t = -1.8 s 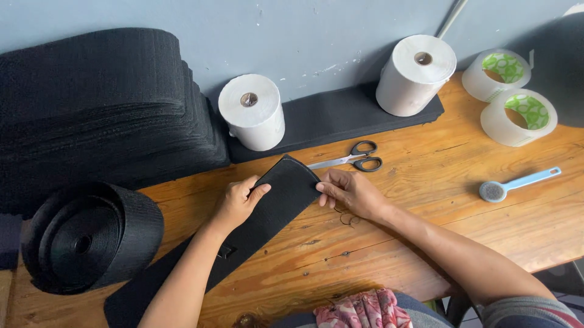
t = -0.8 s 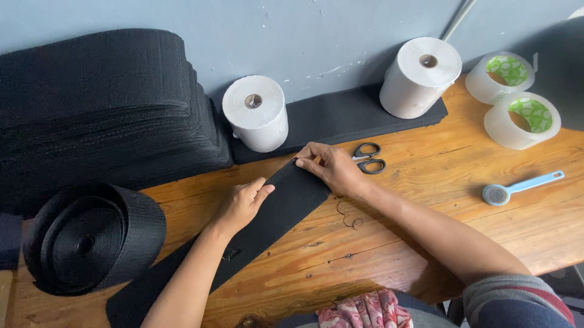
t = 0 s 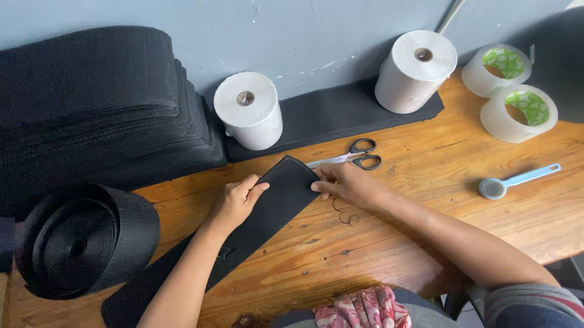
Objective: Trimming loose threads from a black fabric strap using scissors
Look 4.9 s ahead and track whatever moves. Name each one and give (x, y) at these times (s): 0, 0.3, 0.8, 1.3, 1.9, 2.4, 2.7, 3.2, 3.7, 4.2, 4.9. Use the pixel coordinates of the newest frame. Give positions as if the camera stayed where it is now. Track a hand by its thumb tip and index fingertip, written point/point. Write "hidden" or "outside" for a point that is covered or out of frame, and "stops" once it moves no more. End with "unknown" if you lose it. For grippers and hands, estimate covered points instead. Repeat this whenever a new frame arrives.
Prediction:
right hand: (315, 188)/(318, 186) (313, 185)/(318, 188) (325, 172)/(323, 180) (297, 173)/(302, 158) (311, 167)/(315, 161) (345, 160)/(351, 157) (364, 152)/(368, 149) (362, 160)/(362, 147) (361, 157)/(361, 145) (361, 156)/(361, 146) (319, 185)/(317, 181)

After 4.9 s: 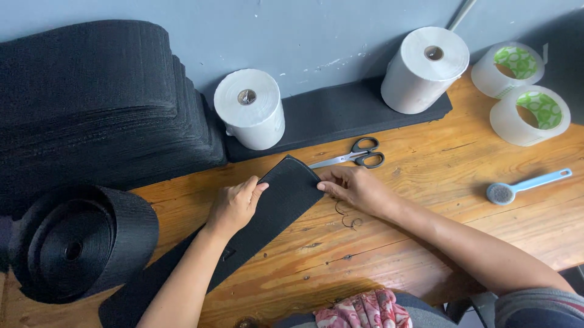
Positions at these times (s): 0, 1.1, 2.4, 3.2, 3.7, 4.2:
right hand: (321, 187)/(319, 182) (320, 186)/(331, 191) (363, 156)/(359, 144) stops

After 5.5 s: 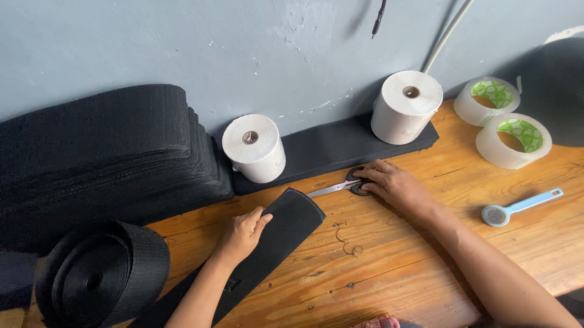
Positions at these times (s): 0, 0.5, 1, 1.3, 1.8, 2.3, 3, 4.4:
right hand: (359, 186)/(354, 175) (357, 192)/(354, 178) (309, 214)/(319, 223) (312, 214)/(321, 223) (349, 187)/(350, 182) (359, 194)/(358, 179) (325, 222)/(330, 212) (313, 215)/(318, 222)

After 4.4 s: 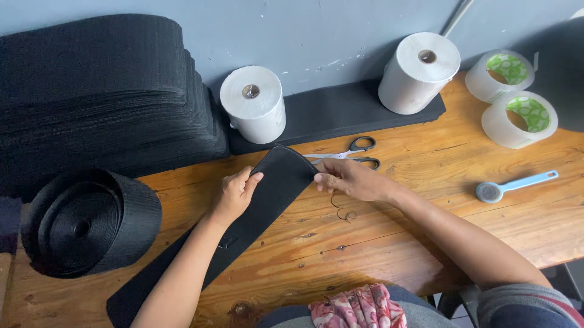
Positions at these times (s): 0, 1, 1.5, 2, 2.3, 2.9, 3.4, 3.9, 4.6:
right hand: (313, 179)/(317, 186) (306, 175)/(312, 177) (343, 157)/(347, 152) (368, 164)/(364, 145) (362, 158)/(364, 146) (309, 181)/(314, 186) (320, 169)/(326, 176) (362, 159)/(360, 143) (360, 160)/(362, 148)

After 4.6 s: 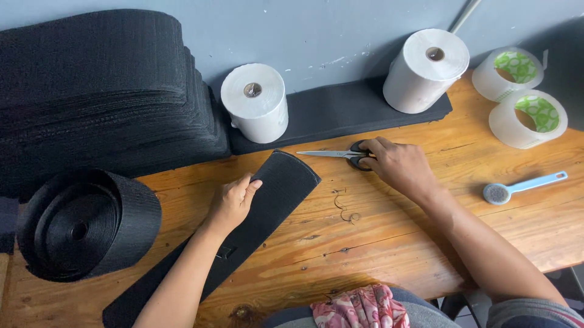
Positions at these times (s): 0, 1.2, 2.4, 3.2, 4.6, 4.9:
flat black fabric strap: (238, 234) (239, 234) (239, 235) (233, 243) stops
left hand: (257, 183)/(255, 184) (259, 183)/(256, 184) (258, 182)/(253, 186) (254, 189)/(248, 196) (260, 193)/(247, 201) (260, 193)/(247, 201)
right hand: (364, 161)/(367, 149) (365, 156)/(368, 143) (369, 160)/(370, 151) (304, 189)/(308, 199) (286, 167)/(285, 167) (284, 172)/(284, 169)

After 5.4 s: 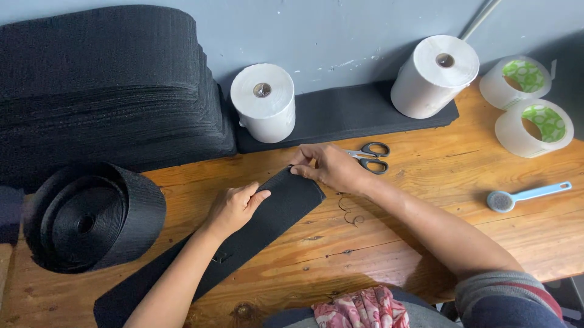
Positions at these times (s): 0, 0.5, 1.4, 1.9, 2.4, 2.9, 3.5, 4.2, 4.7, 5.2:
black-handled scissors: (358, 155) (358, 155) (358, 155) (358, 155) (358, 155) (358, 155) (357, 153) (371, 152) (369, 154) (360, 156)
left hand: (268, 192)/(251, 201) (268, 192)/(251, 201) (270, 189)/(254, 198) (267, 187)/(255, 194) (260, 184)/(246, 196) stops
right hand: (296, 170)/(294, 170) (296, 170)/(293, 168) (296, 167)/(295, 165) (317, 184)/(319, 189) (361, 157)/(362, 160) (310, 185)/(321, 194) (373, 162)/(375, 148) (388, 162)/(393, 149) (385, 166)/(391, 150) (374, 168)/(380, 152)

